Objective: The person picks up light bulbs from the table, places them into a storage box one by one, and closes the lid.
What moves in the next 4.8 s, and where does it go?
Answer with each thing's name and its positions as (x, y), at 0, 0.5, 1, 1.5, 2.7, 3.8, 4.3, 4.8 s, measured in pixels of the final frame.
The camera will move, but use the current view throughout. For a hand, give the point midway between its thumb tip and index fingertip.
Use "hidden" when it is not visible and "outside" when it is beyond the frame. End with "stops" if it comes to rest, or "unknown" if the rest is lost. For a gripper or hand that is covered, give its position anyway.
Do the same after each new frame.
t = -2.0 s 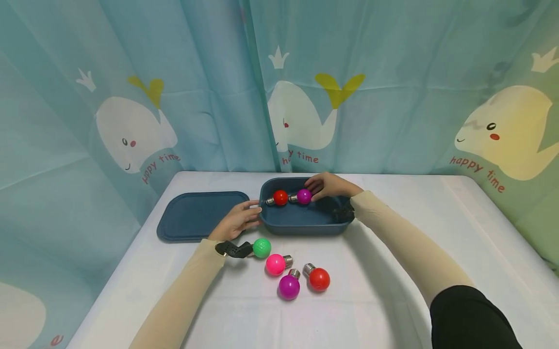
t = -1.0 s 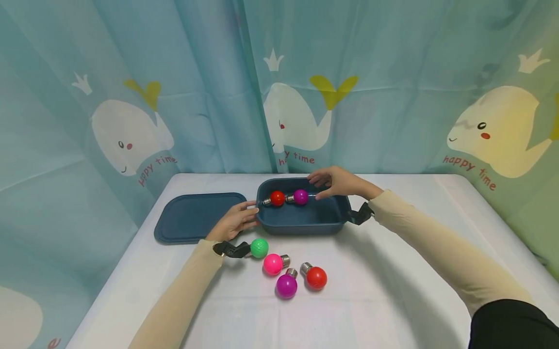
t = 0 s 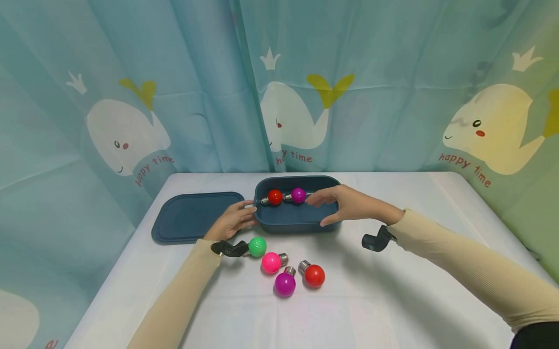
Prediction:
right hand: (313, 215) (318, 234) (320, 247) (319, 256) (312, 268) (310, 274) (313, 268) (315, 265)

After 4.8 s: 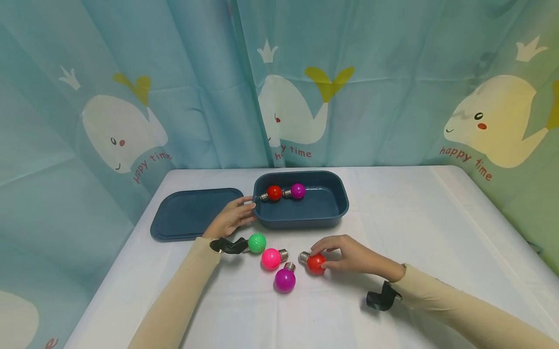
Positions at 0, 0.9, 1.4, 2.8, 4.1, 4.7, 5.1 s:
red light bulb: (314, 263) (316, 257) (317, 258) (320, 251) (327, 232) (324, 211) (321, 195)
right hand: (315, 262) (315, 258) (313, 264) (319, 253) (325, 236) (324, 215) (320, 197)

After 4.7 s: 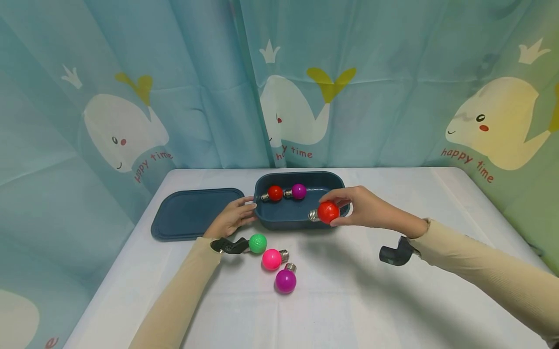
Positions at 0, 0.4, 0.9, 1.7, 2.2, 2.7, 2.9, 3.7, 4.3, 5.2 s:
red light bulb: (326, 212) (322, 196) (317, 179) (317, 173) (319, 176) (318, 178) (318, 178) (317, 181) (317, 184) (313, 187)
right hand: (325, 215) (322, 198) (317, 179) (317, 173) (318, 176) (318, 178) (318, 178) (317, 180) (317, 183) (312, 187)

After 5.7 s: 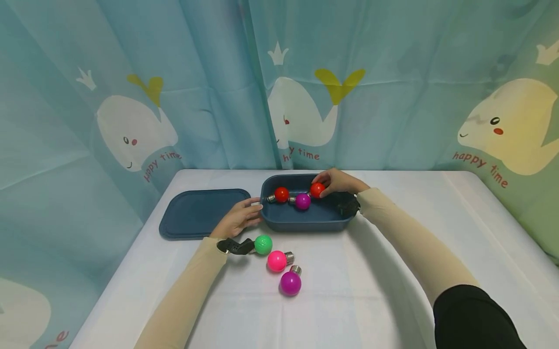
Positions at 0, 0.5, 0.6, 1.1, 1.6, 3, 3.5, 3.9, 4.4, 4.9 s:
right hand: (316, 191) (313, 194) (313, 194) (312, 194) (314, 194) (322, 181) (324, 182) (323, 188) (318, 204) (308, 226)

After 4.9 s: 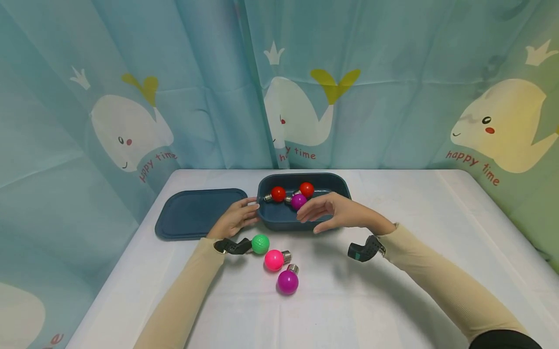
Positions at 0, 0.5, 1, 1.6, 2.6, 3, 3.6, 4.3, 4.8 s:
right hand: (305, 225) (298, 244) (294, 261) (291, 270) (293, 275) stops

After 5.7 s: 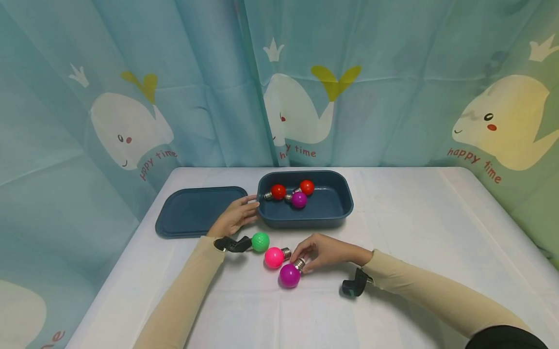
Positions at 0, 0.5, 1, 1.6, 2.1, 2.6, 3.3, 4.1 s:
purple light bulb: (291, 274) (292, 274) (295, 270) (300, 262) (305, 255) (307, 247) (307, 230) (297, 202)
right hand: (296, 270) (298, 269) (300, 265) (306, 257) (310, 250) (313, 242) (313, 224) (305, 195)

